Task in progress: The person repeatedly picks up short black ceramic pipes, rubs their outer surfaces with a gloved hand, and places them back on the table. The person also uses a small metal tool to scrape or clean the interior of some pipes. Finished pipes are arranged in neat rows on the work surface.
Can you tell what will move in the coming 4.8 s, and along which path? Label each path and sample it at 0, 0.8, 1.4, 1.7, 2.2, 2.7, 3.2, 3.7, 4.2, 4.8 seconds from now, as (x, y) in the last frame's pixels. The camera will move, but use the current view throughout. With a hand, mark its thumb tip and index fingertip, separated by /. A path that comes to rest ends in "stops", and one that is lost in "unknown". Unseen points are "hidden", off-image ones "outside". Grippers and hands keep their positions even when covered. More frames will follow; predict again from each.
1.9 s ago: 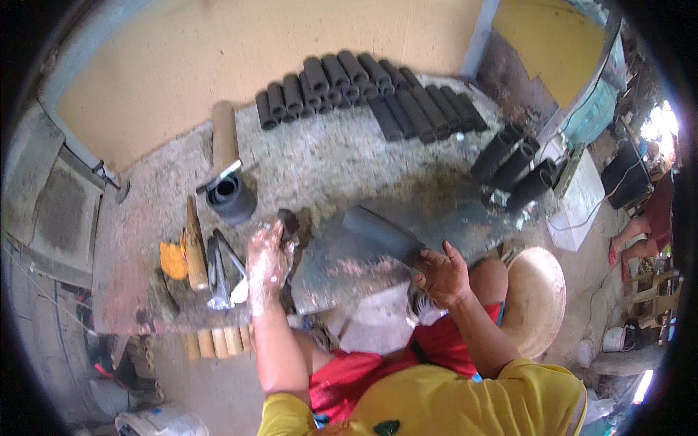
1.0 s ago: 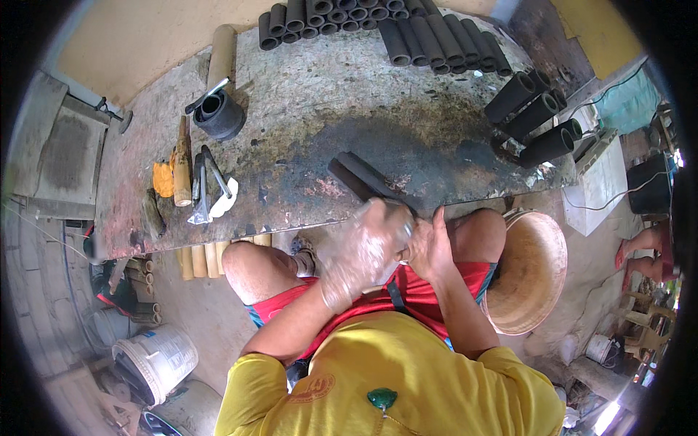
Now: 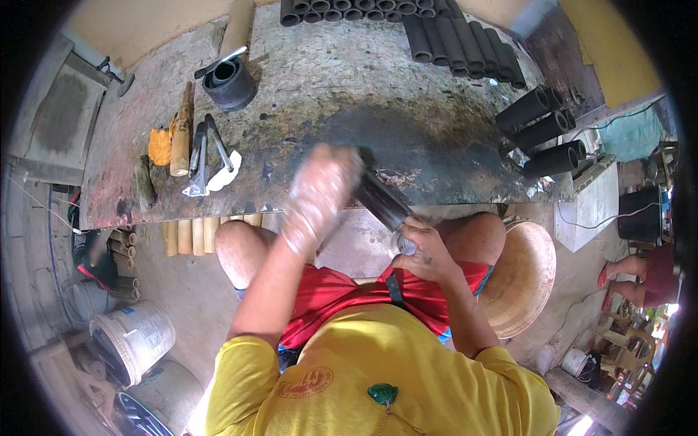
black ceramic pipe: (378, 196) (352, 178) (362, 200) (368, 198) (348, 173) (343, 179) (335, 177) (339, 180) (338, 181) (357, 200)
left hand: (348, 189)/(348, 182) (365, 214)/(366, 205) (341, 195)/(341, 189) (340, 194)/(339, 189) (367, 207)/(364, 197) (365, 216)/(371, 210) (363, 209)/(364, 202) (368, 223)/(369, 211) (366, 219)/(368, 209) (331, 189)/(332, 181)
right hand: (388, 259)/(395, 236) (387, 259)/(378, 229) (376, 280)/(385, 235) (434, 212)/(385, 217) (388, 249)/(380, 229) (379, 278)/(380, 227) (375, 275)/(389, 230) (370, 273)/(371, 237) (372, 276)/(377, 232) (386, 255)/(385, 231)

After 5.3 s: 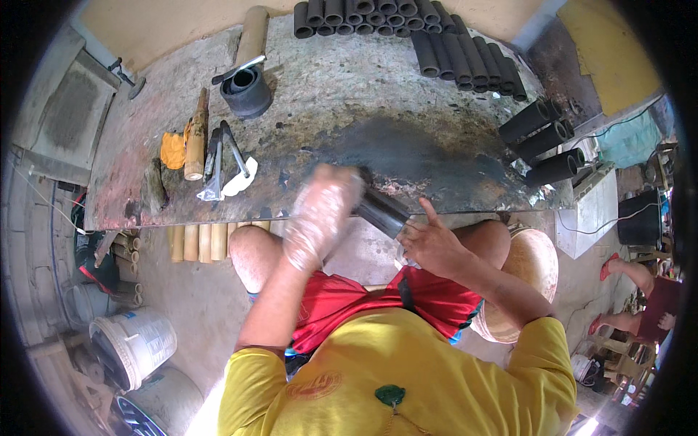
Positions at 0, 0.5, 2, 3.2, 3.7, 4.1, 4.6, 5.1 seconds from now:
black ceramic pipe: (376, 208) (456, 113) (512, 106) stops
wide dark paintbrush: hidden (316, 149) (286, 111) (264, 113) (258, 111) (251, 114) stops
small silver-handled brush: (239, 69) (239, 69) (236, 73) (247, 77) (251, 83) (255, 75) (249, 80) (256, 72)
left hand: (350, 200)/(350, 193) (311, 156)/(308, 159) (297, 133)/(283, 115) (264, 122)/(263, 114) (245, 117)/(252, 110) (239, 116)/(246, 114) (234, 118)/(242, 113) (232, 118)/(241, 110)
right hand: (409, 252)/(402, 238) (461, 158)/(479, 132) (254, 63)/(264, 63) (262, 82)/(257, 75) (280, 98)/(270, 84) (276, 68)/(279, 73) (274, 94)/(269, 85) (279, 81)/(282, 69)

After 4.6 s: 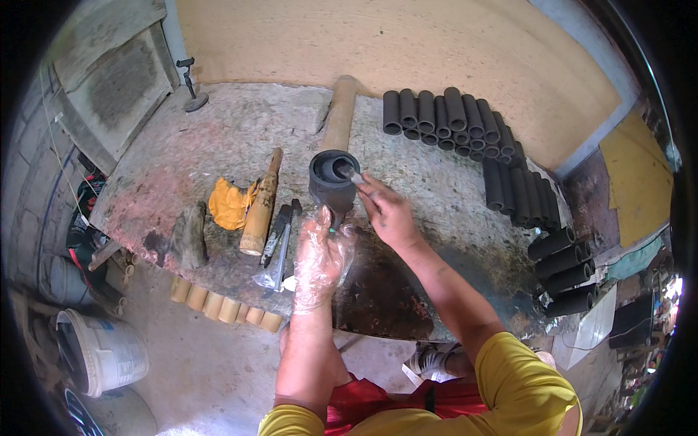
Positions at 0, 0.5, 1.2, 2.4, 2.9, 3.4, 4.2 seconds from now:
small silver-handled brush: (354, 177) (369, 173) (384, 218) (334, 148) (338, 152) stops
left hand: (324, 211)/(331, 206) (321, 209)/(330, 201) (339, 213)/(342, 209) (334, 211)/(337, 204) (316, 216)/(322, 208) (332, 220)/(334, 210) (339, 219)/(343, 212)
right hand: (364, 195)/(363, 183) (375, 185)/(382, 173) (405, 216)/(402, 214) (355, 140)/(357, 150) (417, 174)/(412, 173) (526, 228)/(524, 228) (527, 214)/(521, 214)

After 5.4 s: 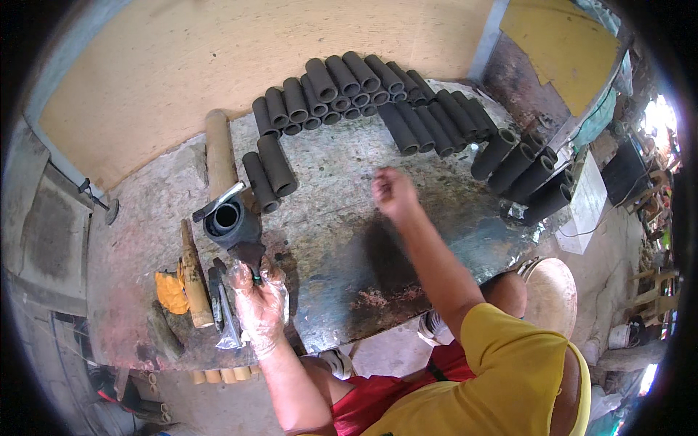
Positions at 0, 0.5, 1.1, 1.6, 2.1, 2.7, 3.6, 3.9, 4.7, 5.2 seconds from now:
wide dark paintbrush: (250, 257) (259, 253) (260, 253) (257, 255) (257, 254) (262, 256) (267, 254) (267, 252) (264, 254) (270, 252)
pair of black ceramic pipes: (401, 128) (400, 128) (306, 153) (302, 164) stops
black ceramic pipe: (434, 130) (434, 130) (434, 130) (404, 130) (338, 153) stops
pair of black ceramic pipes: hidden hidden hidden (457, 115) (457, 115) (455, 116) (450, 112) (422, 122) (365, 139) (365, 139)
pair of black ceramic pipes: hidden hidden hidden (444, 125) (444, 125) (444, 125) (444, 125) (442, 126) (438, 128) (419, 121)
left hand: (242, 270)/(241, 256) (250, 262)/(251, 253) (250, 261)/(251, 252) (248, 265)/(249, 254) (251, 264)/(250, 254) (253, 266)/(253, 257) (257, 263)/(257, 256) (255, 262)/(257, 254) (255, 263)/(254, 255) (259, 262)/(260, 255)
right hand: (378, 171)/(377, 173) (421, 135)/(415, 138) (336, 157)/(332, 160) (403, 146)/(414, 139) (396, 131)/(407, 133) (462, 125)/(473, 138) (469, 117)/(469, 119) (435, 131)/(437, 136) (455, 144)/(453, 149) (432, 137)/(433, 142)

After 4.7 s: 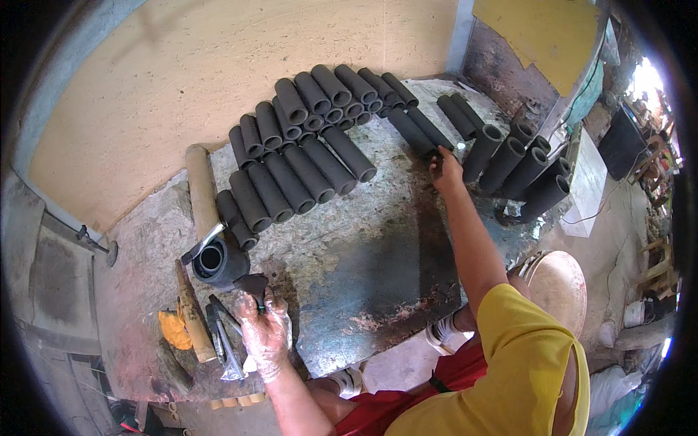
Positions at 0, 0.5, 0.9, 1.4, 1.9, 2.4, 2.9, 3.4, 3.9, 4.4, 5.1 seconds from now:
black ceramic pipe: (481, 153) (481, 153) (481, 153) (481, 153) (476, 164) (486, 181) (503, 164) stops
wide dark paintbrush: (254, 288) (260, 286) (260, 285) (256, 293) (254, 293) (257, 287) (254, 291) (255, 296) (261, 307) (268, 303) (280, 288)
pair of black ceramic pipes: (420, 131) (397, 129) (294, 165) (281, 169) stops
black ceramic pipe: (456, 117) (456, 117) (456, 117) (456, 117) (456, 117) (456, 117) (456, 117) (456, 117) (450, 114) (437, 109) (333, 135)
black ceramic pipe: (469, 111) (469, 111) (469, 111) (469, 111) (469, 111) (469, 111) (469, 111) (469, 111) (470, 113) (458, 106) (359, 124)
black ceramic pipe: hidden hidden hidden (523, 174) (523, 174) (523, 174) (526, 205) (530, 201) stops
left hand: (247, 298)/(245, 290) (250, 296)/(251, 289) (251, 295)/(250, 290) (248, 305)/(247, 296) (247, 304)/(244, 295) (250, 298)/(250, 287) (247, 300)/(247, 291) (246, 310)/(248, 297) (263, 320)/(255, 312) (265, 318)/(261, 311) (272, 297)/(273, 293)
right hand: (440, 146)/(439, 150) (414, 142)/(416, 148) (307, 163)/(311, 170) (426, 126)/(435, 126) (465, 163)/(456, 135) (510, 185)/(498, 158) (537, 201)/(527, 173) (450, 142)/(455, 133) (475, 120)/(481, 134) (457, 112)/(459, 117) (376, 134)/(375, 140)

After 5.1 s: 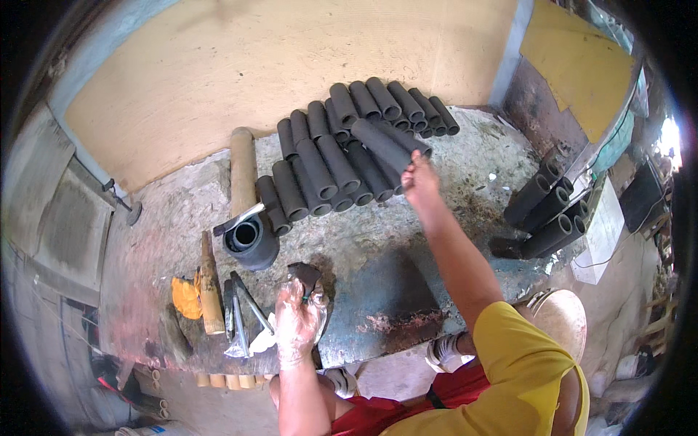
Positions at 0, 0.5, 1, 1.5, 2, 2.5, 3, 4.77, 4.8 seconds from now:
wide dark paintbrush: (305, 277) (294, 275) (290, 265) (356, 306) (380, 312) (367, 300) hidden hidden hidden
black ceramic pipe: (381, 145) (359, 158) stops
black ceramic pipe: (405, 140) (380, 150) (421, 191) (405, 327) (409, 332) (403, 334) (406, 339) (394, 327) (402, 332)
left hand: (295, 284)/(297, 280) (288, 282)/(292, 282) (276, 273)/(280, 268) (349, 315)/(347, 312) (389, 334)/(387, 326) (352, 323)/(350, 313) (383, 345)/(382, 338) (410, 356)/(410, 344) (396, 346)/(397, 337)
right hand: (418, 152)/(416, 157) (402, 156)/(396, 164) (471, 211)/(440, 214) (463, 333)/(417, 332) (464, 335)/(417, 338) (448, 352)/(414, 346) (458, 340)/(407, 343) (443, 372)/(417, 351) (444, 372)/(417, 350)

